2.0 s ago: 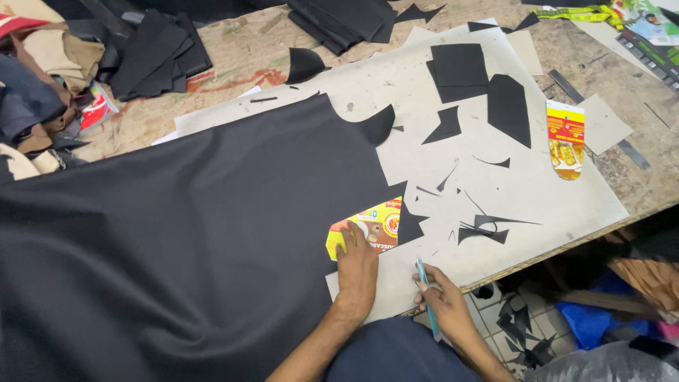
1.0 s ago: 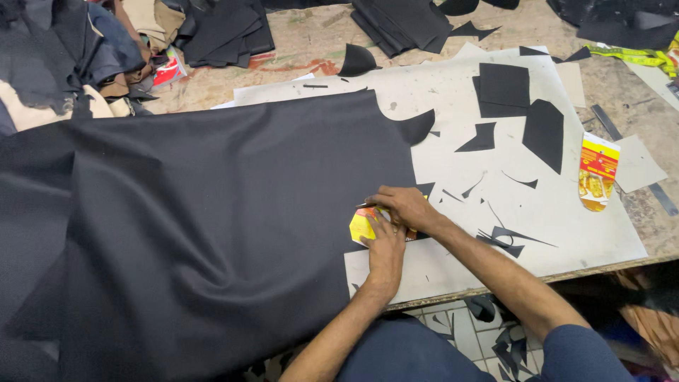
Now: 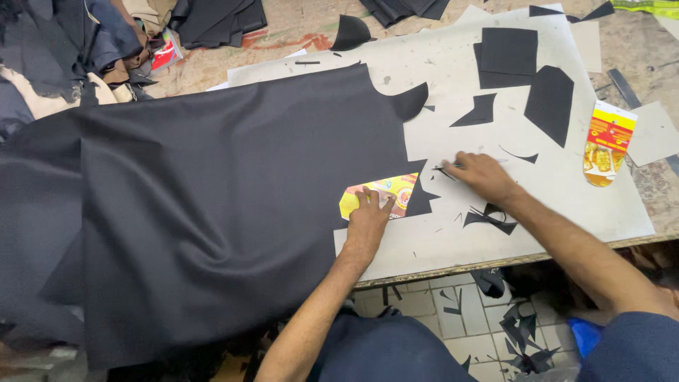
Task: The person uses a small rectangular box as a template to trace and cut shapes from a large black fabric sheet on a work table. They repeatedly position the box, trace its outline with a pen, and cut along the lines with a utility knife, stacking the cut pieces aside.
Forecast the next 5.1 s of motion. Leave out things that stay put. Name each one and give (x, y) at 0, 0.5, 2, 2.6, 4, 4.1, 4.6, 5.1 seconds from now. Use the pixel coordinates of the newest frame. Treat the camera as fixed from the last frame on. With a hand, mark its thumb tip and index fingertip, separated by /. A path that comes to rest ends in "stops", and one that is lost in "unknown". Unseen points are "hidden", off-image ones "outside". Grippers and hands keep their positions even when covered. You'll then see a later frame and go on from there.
teal utility knife: (448, 169) (414, 193) (375, 228) (319, 200) hidden hidden (401, 209) (451, 204)
pointed yellow cardboard template: (380, 197) (378, 199) (380, 200) (380, 197) (388, 202) (386, 202) (372, 204) (321, 155)
left hand: (371, 217)/(391, 193) (380, 214)/(407, 178) (397, 184)/(378, 189) (360, 192)/(395, 183) (395, 188)/(395, 184) (390, 190)/(392, 186) (355, 219)/(359, 185) (310, 161)/(303, 147)
right hand: (459, 172)/(443, 164) (416, 197)/(424, 183) (395, 241)/(396, 226) (339, 209)/(345, 194) (363, 231)/(343, 220) (367, 231)/(348, 221) (417, 216)/(412, 201) (387, 214)/(406, 196)

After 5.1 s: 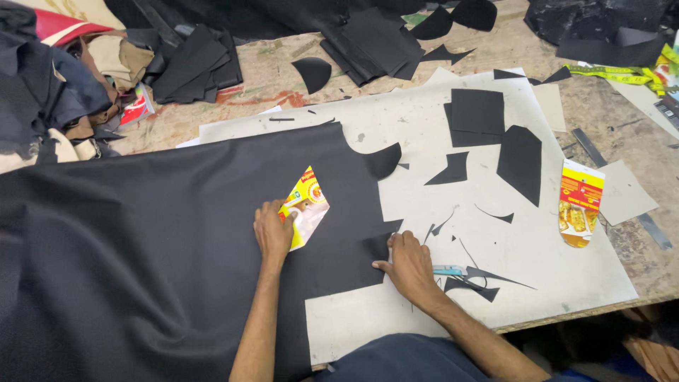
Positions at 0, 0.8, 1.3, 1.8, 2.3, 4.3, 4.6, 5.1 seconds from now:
pointed yellow cardboard template: (303, 208) (305, 203) (303, 206) (326, 213) (356, 218) hidden hidden hidden
rectangular yellow cardboard template: (625, 192) (625, 192) (625, 192) (625, 192) (625, 192) hidden (352, 210) (349, 214)
pointed black fabric piece: (380, 250) (409, 206) (470, 108) stops
left hand: (292, 214)/(284, 201) (296, 213)/(286, 197) (294, 214)/(284, 198) (315, 219)/(311, 198) (340, 214)/(348, 196) (314, 209)/(308, 186) (309, 193)/(302, 172) (345, 253)/(346, 211)
right hand: (373, 267)/(390, 247) (436, 195)/(433, 184) (500, 142)/(531, 121) (518, 197)/(538, 177) (407, 252)/(410, 225) unknown

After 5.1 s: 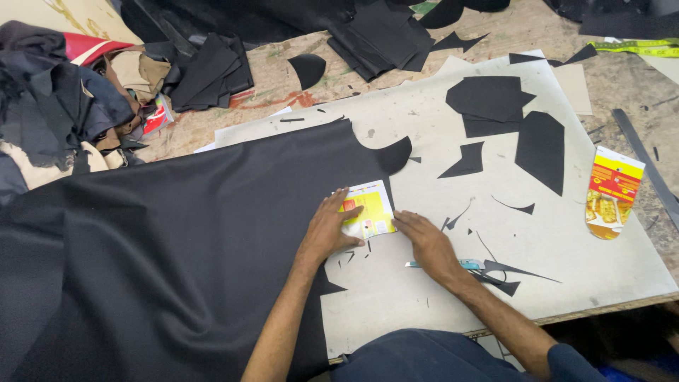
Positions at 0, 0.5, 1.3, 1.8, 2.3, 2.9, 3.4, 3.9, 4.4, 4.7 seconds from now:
teal utility knife: (446, 264) (449, 261) (454, 266) (427, 247) (426, 257) (426, 257) (437, 259) (371, 201) (351, 191) (359, 251)
rectangular yellow cardboard template: (366, 210) (370, 206) (362, 197) (362, 201) (368, 207) (368, 207) (365, 208) (360, 212) (353, 208) (351, 207)
left hand: (363, 249)/(363, 207) (363, 246)/(361, 203) (344, 200)/(338, 196) (358, 243)/(344, 194) (353, 246)/(360, 206) (353, 246)/(360, 204) (360, 232)/(359, 202) (360, 215)/(375, 188) (360, 212)/(373, 182) (364, 210)/(373, 181)
right hand: (416, 236)/(396, 220) (453, 284)/(451, 268) (455, 281)/(454, 269) (422, 257)/(424, 242) (426, 270)/(425, 254) (424, 270)/(425, 253) (434, 266)/(433, 252) (385, 194)/(384, 180) (380, 192)/(379, 179) (395, 256)/(396, 236)

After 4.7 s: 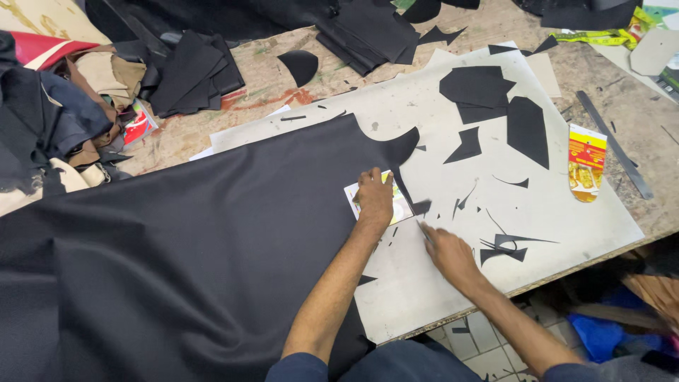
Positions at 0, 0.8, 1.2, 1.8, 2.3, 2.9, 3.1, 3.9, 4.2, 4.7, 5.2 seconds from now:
teal utility knife: (426, 233) (361, 177) (376, 167) (375, 197) (375, 227) (360, 213) (388, 279) (410, 188) (397, 189) (525, 144) (459, 191)
rectangular yellow cardboard template: (379, 199) (379, 197) (379, 195) (383, 196) (380, 201) (383, 195) (383, 195) (337, 165) (330, 168) (331, 166) (353, 163)
rectangular black fabric piece: hidden hidden hidden hidden hidden hidden hidden (378, 202) (377, 200) (479, 157) (522, 151)
left hand: (385, 202)/(390, 173) (384, 210)/(383, 186) (386, 217)/(382, 187) (379, 205)/(387, 183) (355, 182)/(373, 180) (363, 181)/(373, 178) (371, 176)/(375, 175) (327, 172)/(315, 164) (320, 173)/(305, 166) (318, 173)/(305, 165) (339, 155)/(334, 142)
right hand: (427, 241)/(423, 223) (375, 175)/(360, 172) (367, 179)/(355, 173) (450, 183)/(436, 174) (379, 234)/(375, 216) (364, 222)/(359, 210) (393, 293)/(387, 272) (404, 200)/(418, 192) (397, 203)/(405, 190) (506, 163)/(519, 145) (457, 195)/(456, 182)

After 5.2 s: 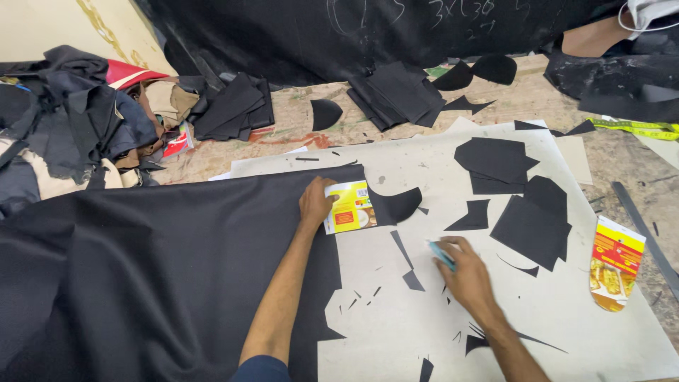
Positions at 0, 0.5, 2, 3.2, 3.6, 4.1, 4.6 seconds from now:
teal utility knife: (442, 256) (372, 226) (398, 255) (371, 193) (388, 252) (352, 172) hidden
left hand: (337, 197)/(334, 184) (340, 216)/(336, 187) (338, 232)/(340, 192) (352, 209)/(364, 183) (349, 210)/(363, 182) (348, 209)/(354, 188) (350, 208)/(351, 194)
right hand: (440, 259)/(441, 245) (372, 230)/(368, 218) (397, 261)/(398, 246) (365, 197)/(366, 187) (382, 261)/(381, 244) (363, 174)/(350, 167) (334, 178)/(322, 174)

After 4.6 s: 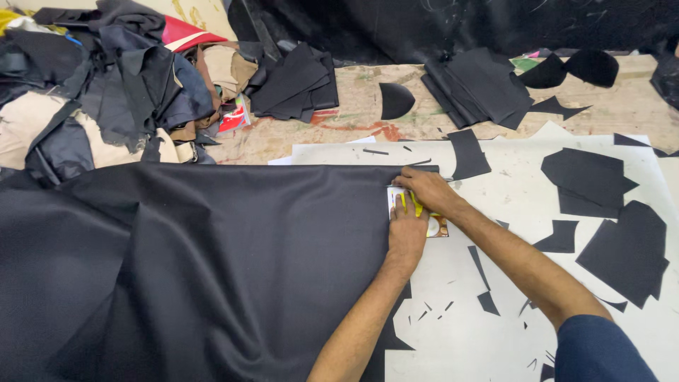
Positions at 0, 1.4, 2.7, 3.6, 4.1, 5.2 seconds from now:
teal utility knife: hidden (401, 202) (446, 267) (466, 279) stops
rectangular yellow cardboard template: (417, 212) (426, 211) (425, 207) (362, 182) stops
rectangular black fabric piece: (622, 262) (622, 262) (622, 262) (622, 262) (622, 262) outside
rectangular black fabric piece: hidden hidden hidden (420, 215) (632, 242) (668, 166)
left hand: (419, 221)/(421, 206) (405, 188)/(428, 185) (421, 228)/(425, 183) (349, 186)/(338, 185) stops
right hand: (409, 188)/(396, 182) (395, 201)/(396, 188) (455, 276)/(445, 262) (425, 212)/(441, 205) (646, 246)/(677, 250) outside

